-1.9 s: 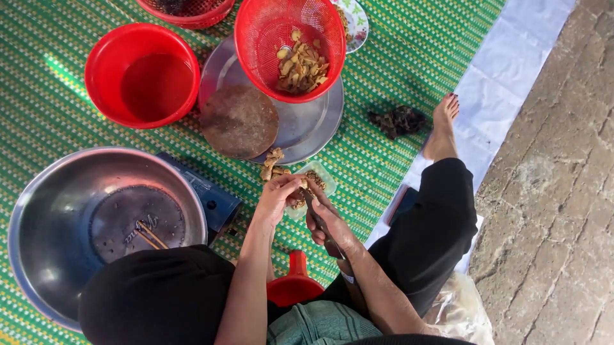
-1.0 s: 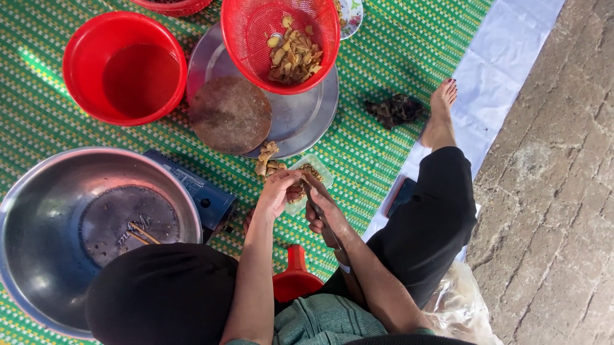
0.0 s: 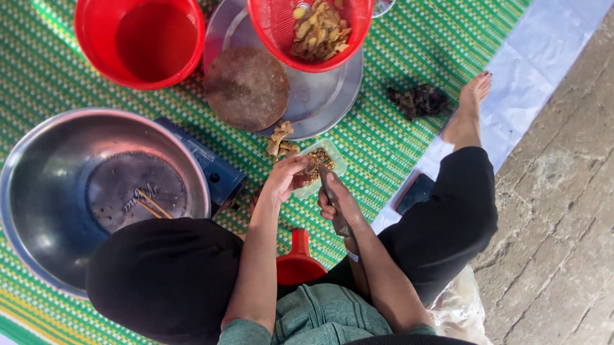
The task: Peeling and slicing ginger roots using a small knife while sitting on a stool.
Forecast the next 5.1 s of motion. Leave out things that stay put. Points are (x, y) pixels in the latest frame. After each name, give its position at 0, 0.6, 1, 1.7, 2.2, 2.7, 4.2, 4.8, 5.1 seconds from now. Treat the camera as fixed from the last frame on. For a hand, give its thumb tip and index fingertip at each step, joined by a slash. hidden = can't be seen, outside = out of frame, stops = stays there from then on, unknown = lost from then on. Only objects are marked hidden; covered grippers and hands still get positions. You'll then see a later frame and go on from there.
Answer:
knife with wooden handle: (344, 231) (344, 220) (341, 224) (352, 237) (348, 233) (333, 221) (338, 223) stops
small ginger piece: (310, 166) (310, 158) (312, 159) (321, 158) (313, 154) (293, 158) (306, 165) stops
left hand: (308, 162)/(310, 161) (316, 167)/(313, 149) (322, 164)/(317, 151) (328, 161)/(323, 148) (317, 158)/(312, 145) (297, 161)/(294, 150) (305, 159)/(305, 160) (307, 159)/(309, 157) (307, 161)/(310, 157)
right hand: (328, 172)/(320, 165) (331, 164)/(322, 191) (328, 162)/(313, 186) (342, 176)/(328, 164) (337, 171)/(322, 160) (314, 168)/(301, 181) (324, 165)/(312, 190) (328, 166)/(317, 195) (324, 169)/(315, 162)

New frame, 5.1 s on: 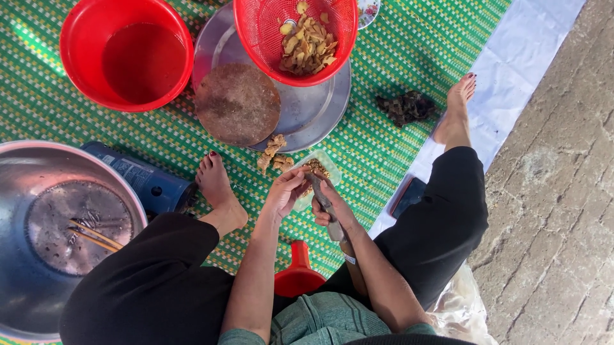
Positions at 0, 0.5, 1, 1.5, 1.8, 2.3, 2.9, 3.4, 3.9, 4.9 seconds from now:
right hand: (322, 180)/(313, 173) (325, 173)/(312, 200) (326, 178)/(314, 206) (325, 179)/(311, 205) (320, 183)/(314, 172) (320, 180)/(307, 193) (319, 184)/(311, 180) (321, 176)/(313, 204) (314, 186)/(309, 178) (314, 186)/(307, 177)

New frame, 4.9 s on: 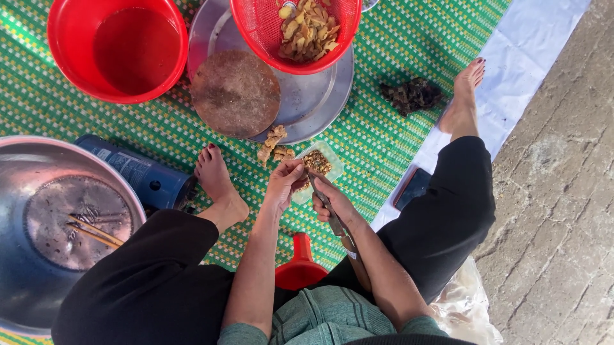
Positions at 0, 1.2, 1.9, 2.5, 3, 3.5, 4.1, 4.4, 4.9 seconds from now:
clear plastic container of peels: (316, 168) (316, 168) (316, 168) (316, 168) (316, 168) (316, 168) (310, 171) (313, 169) (290, 181)
left hand: (303, 165)/(301, 162) (301, 168)/(302, 162) (303, 171)/(305, 167) (303, 170)/(304, 167) (301, 171)/(304, 168) (299, 178)/(302, 171) (297, 178)/(298, 172) (307, 178)/(290, 174) (282, 171)/(283, 166)
right hand: (315, 180)/(307, 170) (315, 184)/(308, 171) (319, 181)/(309, 169) (319, 183)/(309, 170) (320, 178)/(313, 170) (321, 181)/(318, 212) (321, 175)/(316, 205) (320, 172)/(318, 203) (294, 178)/(293, 172)

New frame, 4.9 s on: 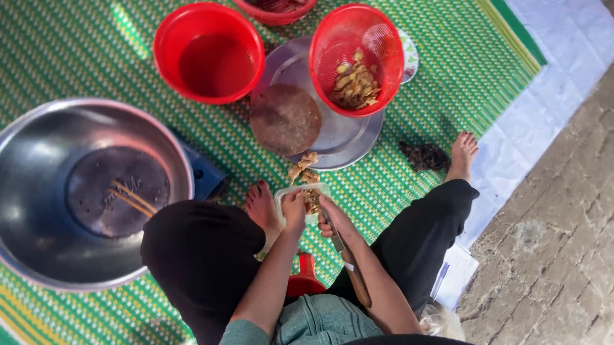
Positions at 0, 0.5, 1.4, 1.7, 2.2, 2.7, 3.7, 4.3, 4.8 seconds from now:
knife with wooden handle: (341, 246) (351, 273) (337, 253) (332, 251) (332, 252) (332, 252) (332, 255) stops
small ginger piece: hidden (318, 210) (305, 198) (301, 198) (303, 195) (303, 194) (301, 200) stops
left hand: (299, 192)/(300, 189) (312, 208)/(311, 203) (302, 197)/(302, 193) (297, 196)/(297, 190) (301, 197)/(299, 190) (300, 198)/(300, 190) (296, 196)/(299, 191) (295, 197)/(300, 195) (295, 196)/(294, 197)
right hand: (319, 195)/(316, 191) (335, 218)/(323, 207) (321, 197)/(318, 226) (314, 193)/(312, 223) (313, 199)/(301, 198) (310, 201)/(301, 198) (310, 204)/(305, 198) (306, 208)/(302, 200) (303, 207)/(297, 201)

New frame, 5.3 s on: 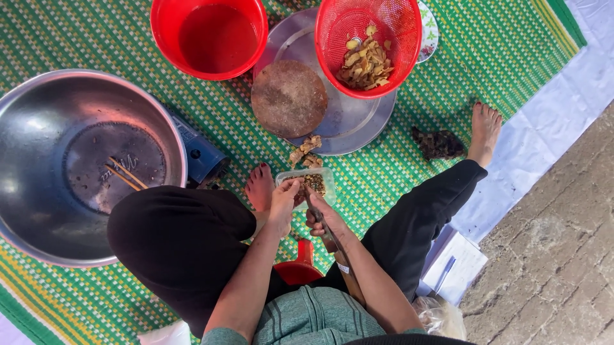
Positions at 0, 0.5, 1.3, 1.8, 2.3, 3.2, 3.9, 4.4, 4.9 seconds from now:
right hand: (310, 195)/(304, 187) (315, 191)/(306, 190) (315, 191)/(309, 185) (316, 190)/(307, 203) (313, 190)/(306, 208) (319, 187)/(313, 215) (317, 188)/(311, 216) (310, 193)/(306, 185) (310, 196)/(303, 190)

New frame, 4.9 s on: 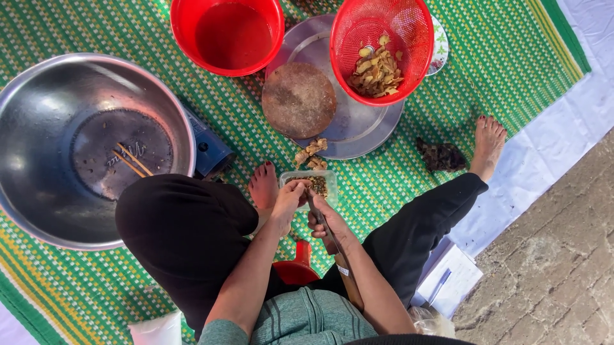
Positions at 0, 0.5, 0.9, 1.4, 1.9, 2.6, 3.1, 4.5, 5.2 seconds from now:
knife with wooden handle: (333, 246) (340, 247) (343, 244) (343, 247) (353, 239) (352, 266) (344, 258) stops
small ginger piece: (306, 189) (299, 150) (295, 136) (289, 119) stops
knobby ginger root: (317, 163) (317, 163) (317, 163) (319, 164) (322, 166) (317, 203) (314, 197) (312, 195) (311, 200)
left hand: (303, 184)/(310, 183) (299, 149)/(301, 148) (296, 130)/(296, 118) (315, 165)/(324, 164) (327, 165)/(324, 158) (310, 199)/(315, 191) (308, 190)/(314, 186) (302, 182)/(311, 188) (309, 171)/(319, 201)
right hand: (313, 196)/(306, 190) (325, 192)/(319, 198) (326, 189)/(319, 191) (332, 194)/(320, 198) (351, 180)/(332, 193) (346, 207)/(328, 197) (334, 193)/(325, 224) (328, 199)/(313, 197) (332, 193)/(320, 222)

